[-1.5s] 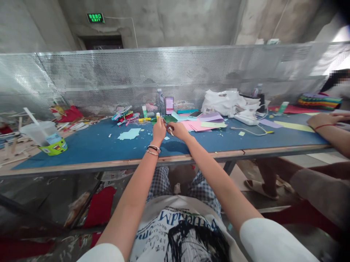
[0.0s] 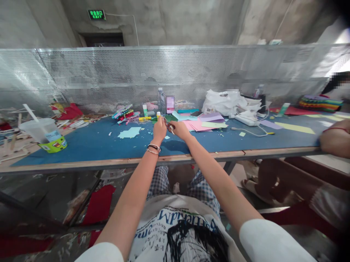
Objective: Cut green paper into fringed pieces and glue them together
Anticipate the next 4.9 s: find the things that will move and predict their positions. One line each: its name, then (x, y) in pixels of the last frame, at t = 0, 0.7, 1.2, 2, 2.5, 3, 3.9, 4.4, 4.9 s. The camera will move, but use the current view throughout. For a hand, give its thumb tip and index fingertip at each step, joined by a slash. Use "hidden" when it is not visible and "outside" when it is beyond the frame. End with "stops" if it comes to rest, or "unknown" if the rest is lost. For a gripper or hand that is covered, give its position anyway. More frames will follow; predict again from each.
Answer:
left hand: (163, 118)/(166, 121) (163, 118)/(166, 120) (162, 117)/(165, 120) (165, 119)/(168, 119) (167, 121)/(170, 122) (169, 126)/(172, 127) (168, 126)/(171, 129) (168, 125)/(172, 127) (168, 124)/(172, 126)
right hand: (170, 128)/(169, 128) (169, 129)/(168, 130) (169, 126)/(170, 124) (171, 132)/(174, 121) (178, 123)/(177, 123) (173, 125)/(170, 125) (175, 127)/(170, 125) stops

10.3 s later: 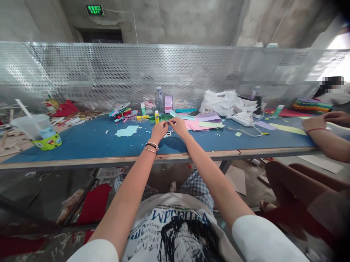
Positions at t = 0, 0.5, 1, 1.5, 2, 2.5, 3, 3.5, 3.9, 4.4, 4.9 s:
right hand: (170, 122)/(167, 123) (170, 120)/(167, 120) (169, 119)/(167, 119) (170, 119)/(169, 117) (170, 119)/(169, 119) (171, 118)/(172, 117) (169, 122)/(169, 125) stops

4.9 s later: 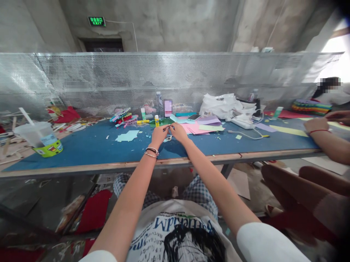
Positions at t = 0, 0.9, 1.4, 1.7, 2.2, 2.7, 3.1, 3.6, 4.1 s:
right hand: (171, 127)/(169, 129) (171, 127)/(170, 129) (174, 124)/(170, 127) (174, 122)/(170, 126) (175, 123)/(172, 127) (174, 124)/(172, 128) (171, 124)/(170, 128) (170, 125)/(168, 127) (170, 127)/(168, 122)

